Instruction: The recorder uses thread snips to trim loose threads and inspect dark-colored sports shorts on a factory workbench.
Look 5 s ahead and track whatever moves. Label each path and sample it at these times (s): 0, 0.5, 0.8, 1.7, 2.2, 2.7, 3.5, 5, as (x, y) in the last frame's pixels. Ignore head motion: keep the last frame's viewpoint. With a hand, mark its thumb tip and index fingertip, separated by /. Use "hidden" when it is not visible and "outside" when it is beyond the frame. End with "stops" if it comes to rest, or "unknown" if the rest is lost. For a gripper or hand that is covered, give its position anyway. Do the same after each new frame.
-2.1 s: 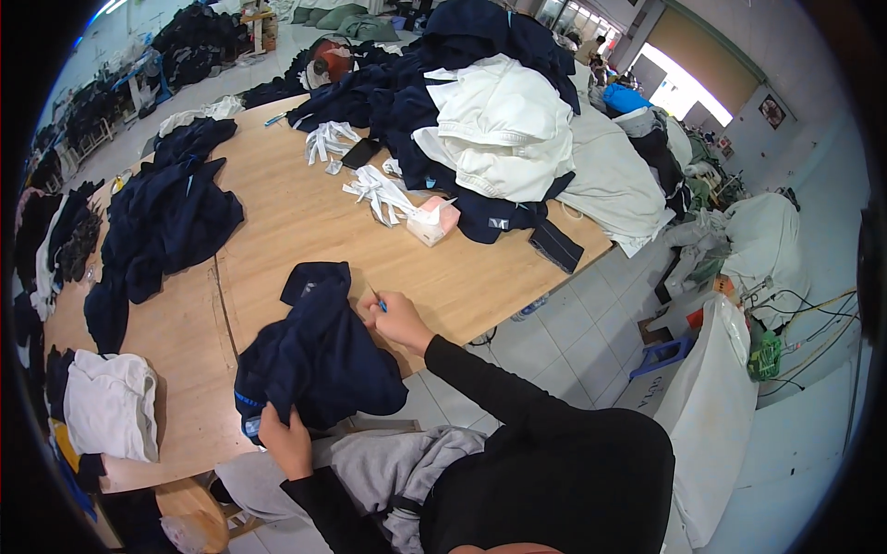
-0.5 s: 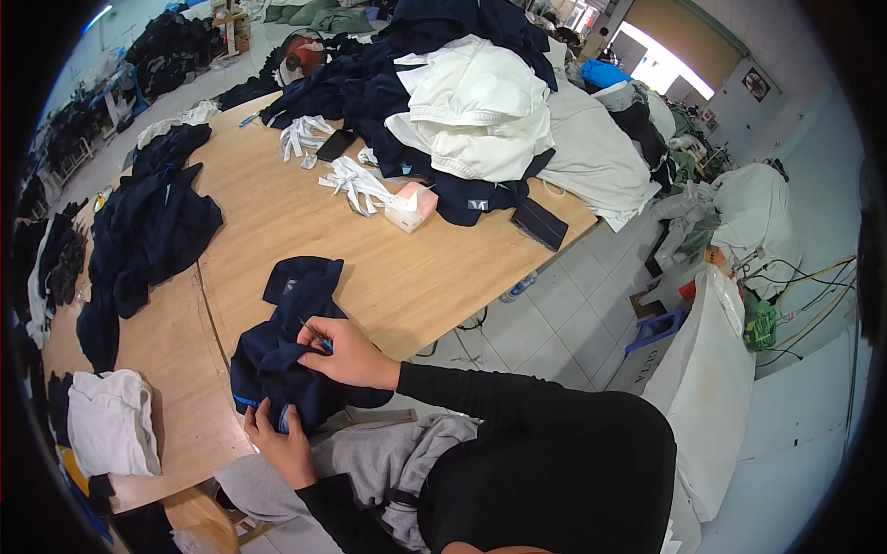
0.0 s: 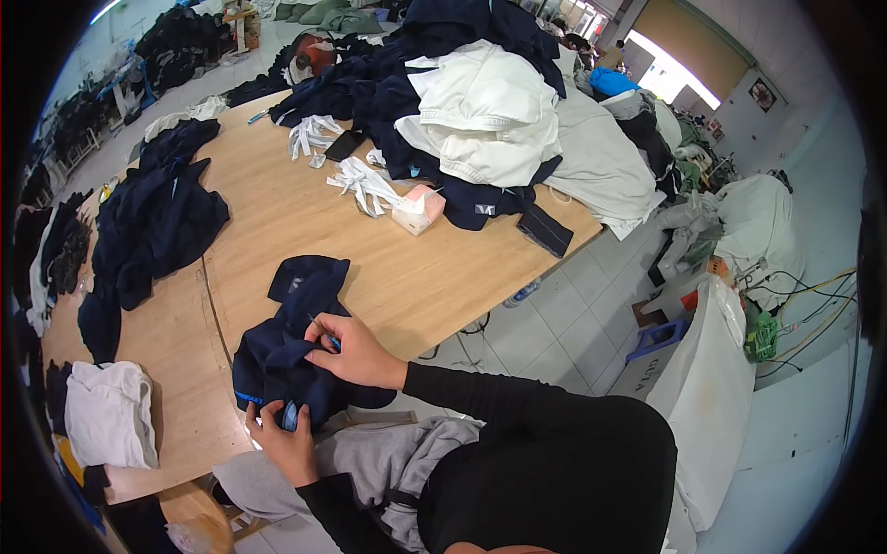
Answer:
navy shorts with bright blue stripe: (294, 346) (299, 352) (298, 351) (297, 352) (302, 359) (290, 388) (307, 400) (305, 334)
blue thread snips: (330, 338) (339, 327) (342, 328) (335, 322) (360, 310) (358, 323) stops
left hand: (295, 411)/(280, 410) (272, 414)/(268, 427) (280, 411)/(268, 412) (285, 409)/(253, 399) (256, 449)/(237, 439) (250, 484)/(223, 478) (299, 502)/(291, 481) (283, 412)/(266, 404)
right hand: (308, 357)/(315, 347) (321, 343)/(328, 334) (328, 342)/(330, 337) (320, 339)/(322, 332) (354, 317)/(349, 311) (341, 337)/(323, 313) (357, 334)/(334, 317) (327, 331)/(328, 316)

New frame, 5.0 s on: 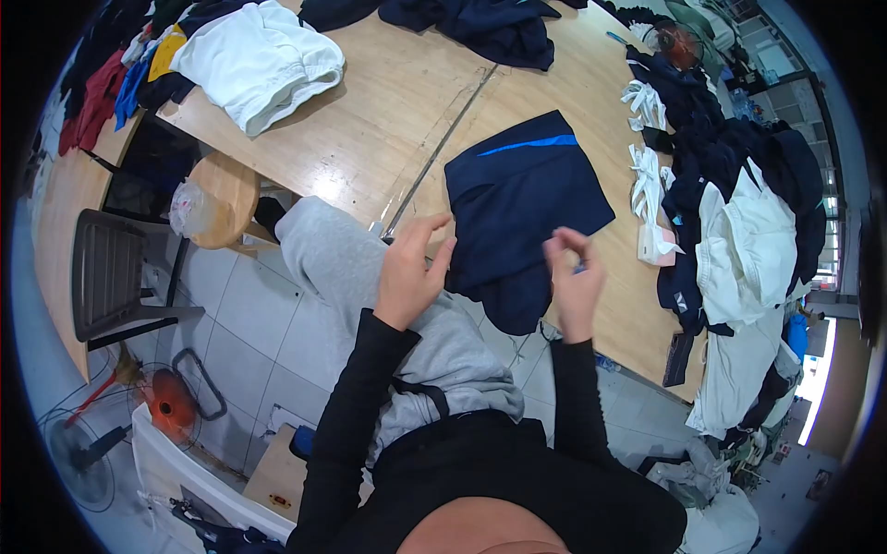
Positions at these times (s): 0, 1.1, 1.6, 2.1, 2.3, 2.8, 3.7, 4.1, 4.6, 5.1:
navy shorts with bright blue stripe: (520, 215) (570, 229) (545, 223) (526, 217) (510, 221) (510, 221) (507, 219) (473, 225) (469, 230) (468, 241)
blue thread snips: (579, 263) (704, 247) (602, 258) (642, 234) (586, 281) (402, 523) (560, 273) (545, 309) (532, 289) (538, 294)
left hand: (448, 242)/(444, 220) (452, 261)/(448, 240) (456, 265)/(452, 242) (466, 257)/(463, 235) (457, 262)/(457, 246) (455, 262)/(455, 247) (455, 233)/(455, 229) (410, 226)/(410, 194) (428, 282)/(415, 226) (439, 328)/(423, 259)
right hand: (554, 243)/(564, 235) (687, 227)/(686, 216) (584, 249)/(589, 240) (643, 220)/(637, 223) (565, 270)/(545, 276) (396, 546)/outside (543, 258)/(537, 259) (520, 306)/(523, 314) (498, 280)/(500, 276) (497, 291)/(499, 289)

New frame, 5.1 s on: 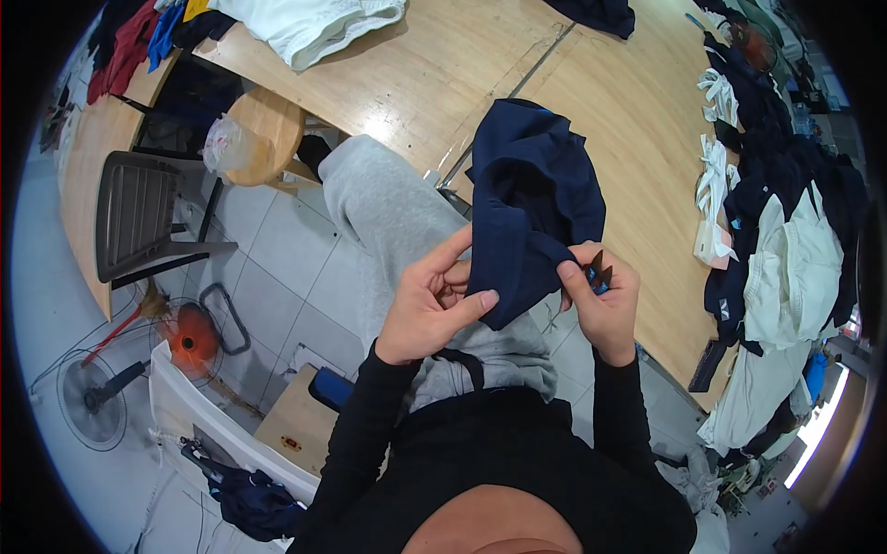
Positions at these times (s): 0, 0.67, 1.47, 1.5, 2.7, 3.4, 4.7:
navy shorts with bright blue stripe: (534, 208) (491, 219) (547, 251) (543, 254) (507, 264) (509, 253) (523, 217)
blue thread snips: (599, 277) (589, 249) (686, 290) (683, 286) (622, 286) (599, 258) hidden
left hand: (489, 299)/(480, 220) (392, 278)/(403, 236) (502, 269)/(511, 242) (485, 275)/(505, 251) (464, 303)/(452, 244) (462, 276)/(469, 278) (423, 192)/(419, 142)
right hand: (556, 267)/(557, 265) (552, 240)/(556, 219) (641, 266)/(635, 250) (636, 260)/(631, 243) (571, 283)/(571, 256) (564, 241)/(553, 252) (643, 230)/(643, 216)

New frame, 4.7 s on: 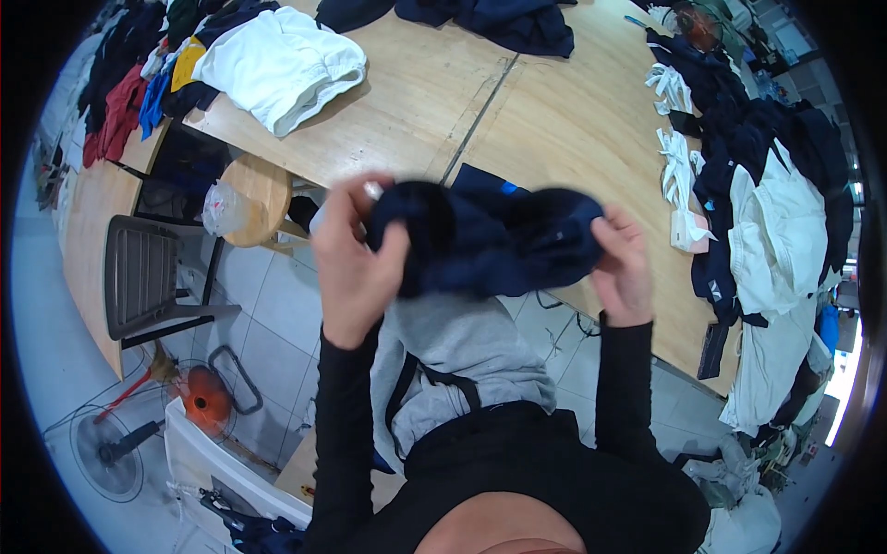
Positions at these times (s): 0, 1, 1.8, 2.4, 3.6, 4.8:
navy shorts with bright blue stripe: (485, 238) (428, 248) (417, 277) (457, 244) (818, 208) (818, 208)
left hand: (393, 228)/(383, 186) (338, 302)/(329, 284) (335, 324)/(289, 308) (447, 297)/(366, 194) (408, 444)/(402, 438) (407, 445)/(397, 436)
right hand: (597, 228)/(595, 216) (524, 324)/(537, 324) (436, 376)/(423, 360) (481, 290)/(465, 232) (607, 240)/(621, 228) (597, 243)/(617, 228)

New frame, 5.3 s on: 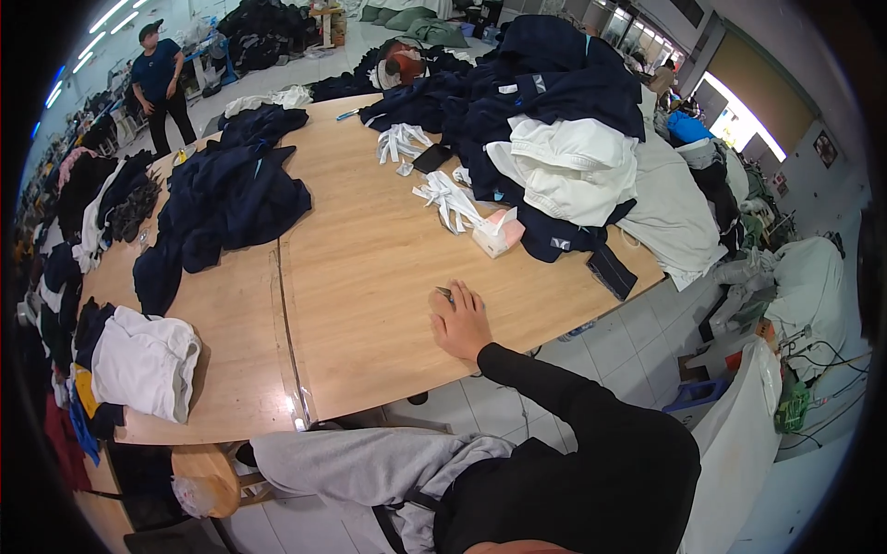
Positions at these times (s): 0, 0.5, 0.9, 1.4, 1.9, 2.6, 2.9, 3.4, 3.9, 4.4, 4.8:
left hand: outside outside outside outside outside (331, 521)/(336, 487) unknown

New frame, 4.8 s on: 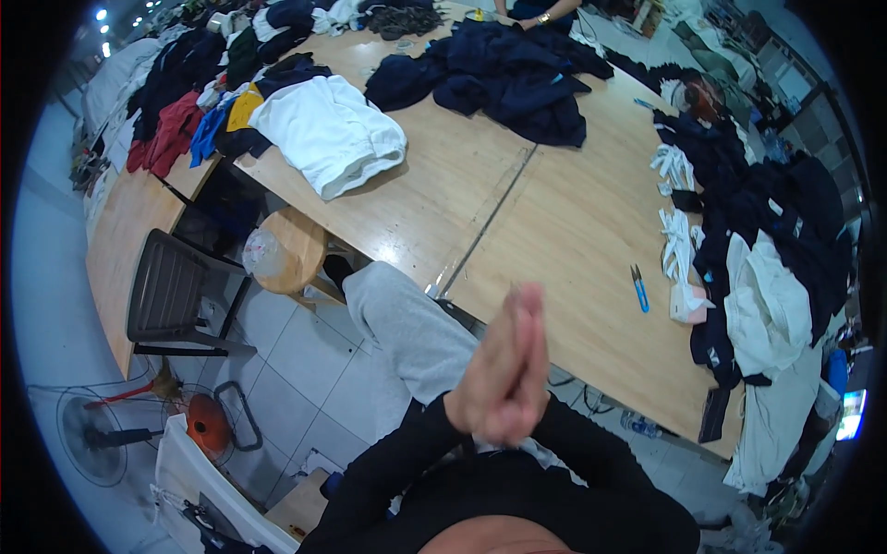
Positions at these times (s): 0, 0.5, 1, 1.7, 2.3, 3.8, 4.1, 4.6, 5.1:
navy shorts with light blue stripe: (543, 105) (543, 105) (543, 105) (543, 105) (523, 97) (557, 217) (530, 246) (526, 244) (519, 266)
left hand: (519, 396)/(531, 316) (502, 332)/(499, 295) (503, 348)/(516, 268) (495, 350)/(511, 269) (498, 344)/(518, 262) (523, 285)/(488, 229) (517, 300)/(512, 265) (526, 332)/(511, 295) (445, 311)/(443, 297)
right hand: (520, 402)/(527, 322) (490, 302)/(487, 278) (516, 177)/(520, 164) (528, 148)/(532, 129) (541, 132)/(541, 111) (566, 271)/(568, 242) (526, 322)/(545, 287) (545, 297)/(586, 233) (641, 302)/(644, 275)

